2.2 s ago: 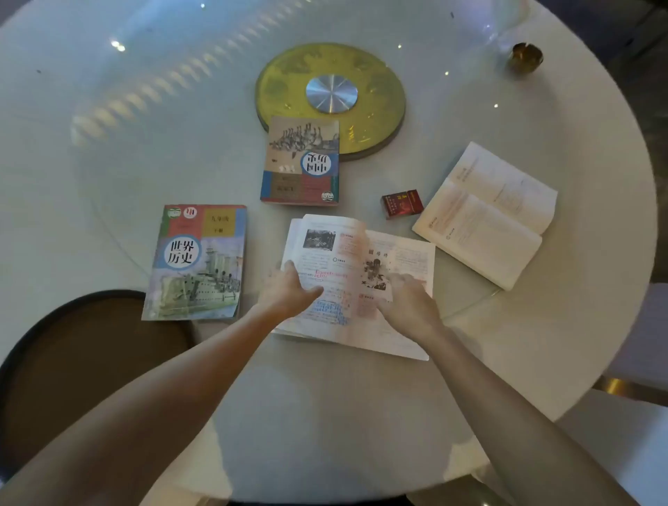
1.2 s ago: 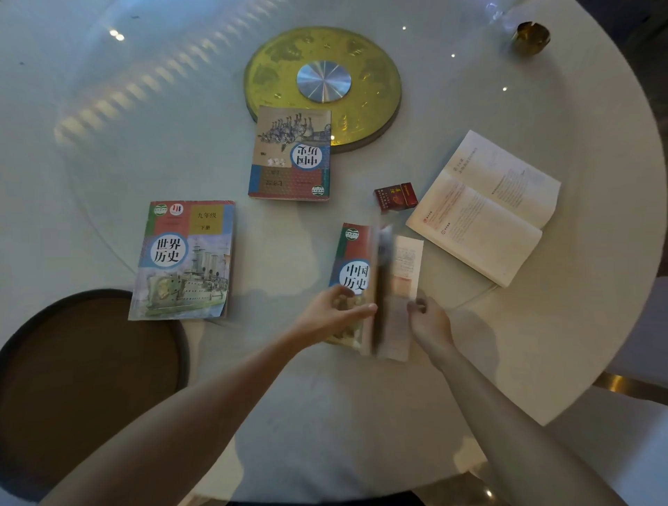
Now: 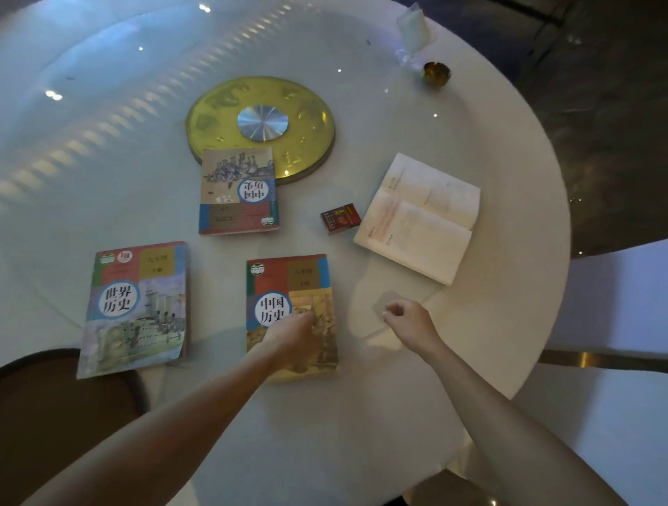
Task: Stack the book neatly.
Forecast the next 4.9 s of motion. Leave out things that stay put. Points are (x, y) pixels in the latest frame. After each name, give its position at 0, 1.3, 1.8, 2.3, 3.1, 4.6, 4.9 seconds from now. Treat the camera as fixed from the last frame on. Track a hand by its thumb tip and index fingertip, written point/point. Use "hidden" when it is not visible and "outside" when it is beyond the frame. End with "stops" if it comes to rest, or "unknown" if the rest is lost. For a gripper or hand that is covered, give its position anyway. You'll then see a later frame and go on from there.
world history book with plain beige cover: (420, 217) (426, 218) (402, 259) (405, 273) (409, 284) (291, 318) (288, 318)
left hand: (310, 337)/(310, 334) (388, 212)/(378, 204) (363, 251)/(353, 244) (352, 252)/(350, 263) (379, 286)/(371, 292) (255, 312)/(262, 308) (244, 317)/(253, 318)
right hand: (383, 315)/(383, 316) (461, 250)/(466, 260) (453, 280)/(456, 277) (451, 275)/(444, 283) (430, 274)/(443, 266) (333, 317)/(335, 319) (329, 318)/(333, 323)

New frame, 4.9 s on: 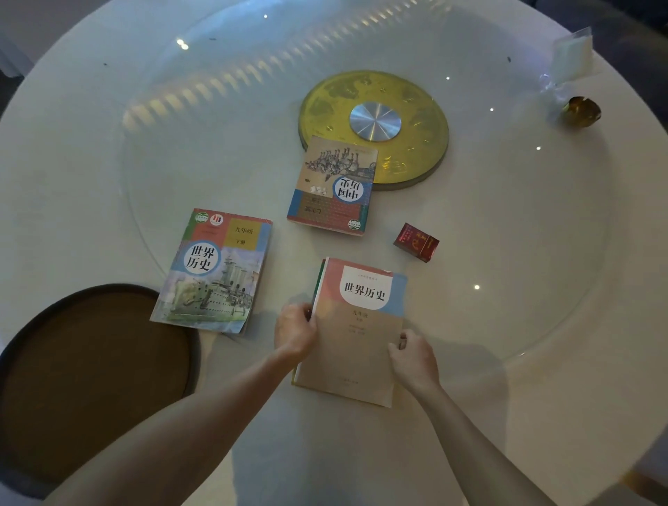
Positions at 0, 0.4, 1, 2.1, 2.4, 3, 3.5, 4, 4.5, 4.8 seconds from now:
world history textbook with warship cover: (215, 270) (215, 270) (215, 270) (240, 266) (259, 256) (356, 318) (356, 324) (356, 326) (353, 353) (353, 353)
left hand: (311, 315)/(318, 318) (309, 321)/(316, 319) (239, 305)/(233, 292) (187, 268)/(189, 265) (213, 259)/(219, 250) (312, 321)/(312, 315) (310, 323)/(308, 316) (311, 314)/(307, 304) (315, 214)/(300, 197) (305, 204)/(292, 199)
right hand: (392, 345)/(395, 352) (381, 348)/(386, 355) (324, 317)/(344, 299) (251, 281)/(259, 287) (276, 279)/(272, 284) (382, 335)/(380, 337) (395, 349)/(396, 356) (393, 328)/(395, 329) (365, 216)/(380, 217) (356, 211)/(367, 219)

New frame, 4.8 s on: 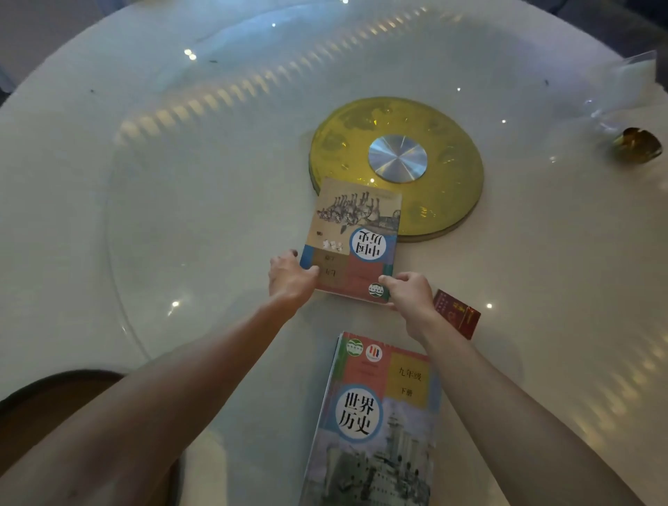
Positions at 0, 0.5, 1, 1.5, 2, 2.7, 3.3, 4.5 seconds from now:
Chinese history textbook with horse chariot cover: (352, 240) (353, 253) (360, 330) (385, 472) (406, 469) (386, 440) (378, 440) (381, 430)
left hand: (316, 267)/(300, 257) (315, 287)/(310, 284) (357, 295)/(351, 233) (367, 417)/(372, 398) (375, 413)/(382, 396) (345, 413)/(350, 389) (331, 416)/(333, 392) (337, 420)/(338, 416)
right hand: (378, 274)/(389, 279) (390, 284)/(391, 277) (414, 295)/(404, 284) (445, 378)/(437, 378) (519, 454)/(469, 422) (436, 457)/(429, 447) (435, 456)/(427, 458) (434, 441)/(426, 453)

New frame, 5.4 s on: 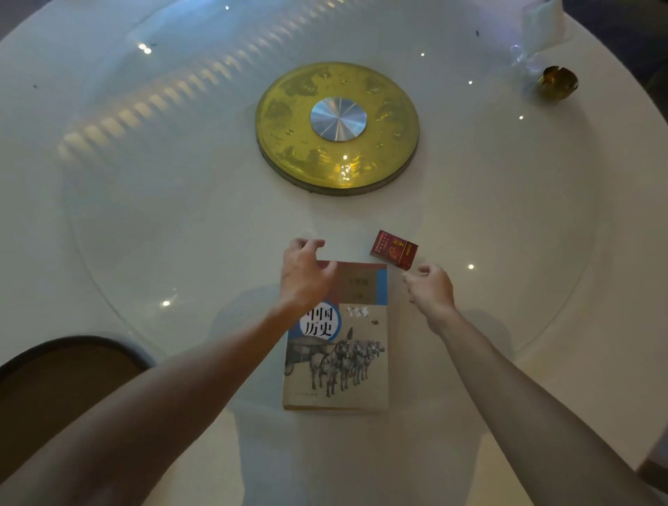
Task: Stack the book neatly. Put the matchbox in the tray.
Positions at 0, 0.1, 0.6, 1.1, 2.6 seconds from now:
small red matchbox: (394, 249) (394, 249) (396, 246) (266, 268) (80, 451)
left hand: (339, 257)/(327, 239) (357, 239)/(347, 224) (381, 238)/(373, 237) (248, 279)/(238, 282) (55, 479)/(52, 477)
right hand: (405, 271)/(418, 268) (409, 262)/(425, 260) (407, 249)/(410, 249) (277, 267)/(285, 262) (70, 445)/(94, 438)

